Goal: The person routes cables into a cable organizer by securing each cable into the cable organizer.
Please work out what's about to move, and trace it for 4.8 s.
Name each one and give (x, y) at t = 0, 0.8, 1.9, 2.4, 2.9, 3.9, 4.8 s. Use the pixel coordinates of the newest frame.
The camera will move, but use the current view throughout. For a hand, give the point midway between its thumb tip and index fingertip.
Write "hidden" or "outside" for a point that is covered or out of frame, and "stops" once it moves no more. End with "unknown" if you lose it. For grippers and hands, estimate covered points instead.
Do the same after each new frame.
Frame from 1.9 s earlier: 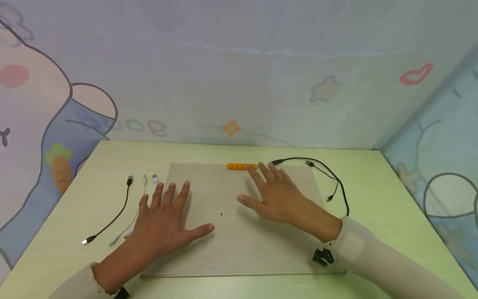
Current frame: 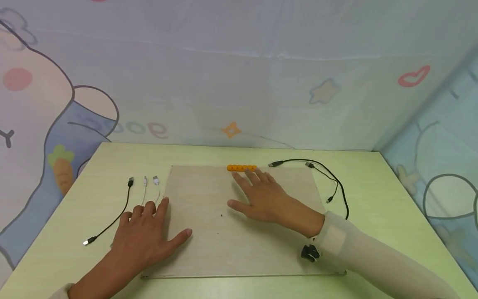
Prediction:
left hand: (180, 212) (168, 219) (144, 229) (134, 232) (134, 232) (131, 236) (132, 236)
right hand: (230, 185) (224, 190) (213, 192) (209, 195) (202, 193) (190, 195) (179, 189)

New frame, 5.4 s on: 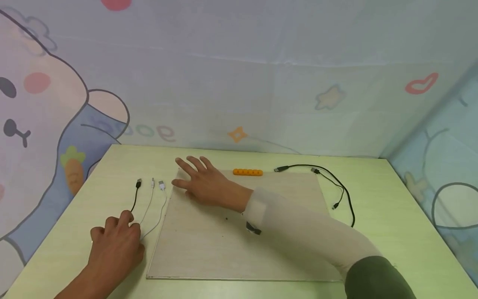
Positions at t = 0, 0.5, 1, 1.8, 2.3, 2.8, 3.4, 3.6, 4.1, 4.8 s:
white USB cable with wide plug: (161, 213) (161, 213) (161, 213) (161, 213) (160, 210) (158, 210) (156, 210) (157, 209) (161, 212) (172, 211)
left hand: (139, 237) (141, 237) (142, 236) (141, 236) (140, 236) (141, 236) (141, 235) (143, 235) (148, 234) (158, 232)
right hand: (182, 185) (176, 186) (172, 183) (170, 184) (167, 179) (166, 181) (168, 181) (168, 182) (173, 180) (186, 181)

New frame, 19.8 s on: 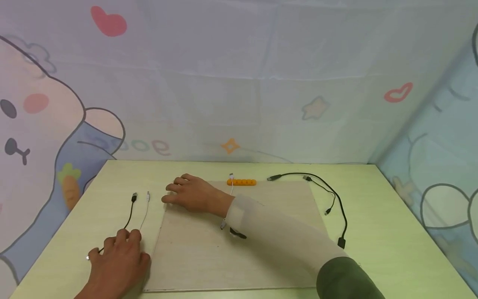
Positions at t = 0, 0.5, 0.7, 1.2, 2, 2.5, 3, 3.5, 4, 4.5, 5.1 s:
white cable with slim plugs: (141, 227) (141, 227) (141, 227) (141, 227) (141, 227) (141, 228) (145, 226) (146, 225) (142, 226) (145, 228) (156, 228)
left hand: (145, 243) (135, 247) (133, 245) (127, 247) (123, 248) (126, 247) (127, 244) (124, 248) (122, 249) (125, 248) (135, 245)
right hand: (174, 196) (170, 194) (169, 193) (163, 194) (158, 195) (157, 193) (157, 194) (160, 194) (160, 196) (163, 194) (171, 191)

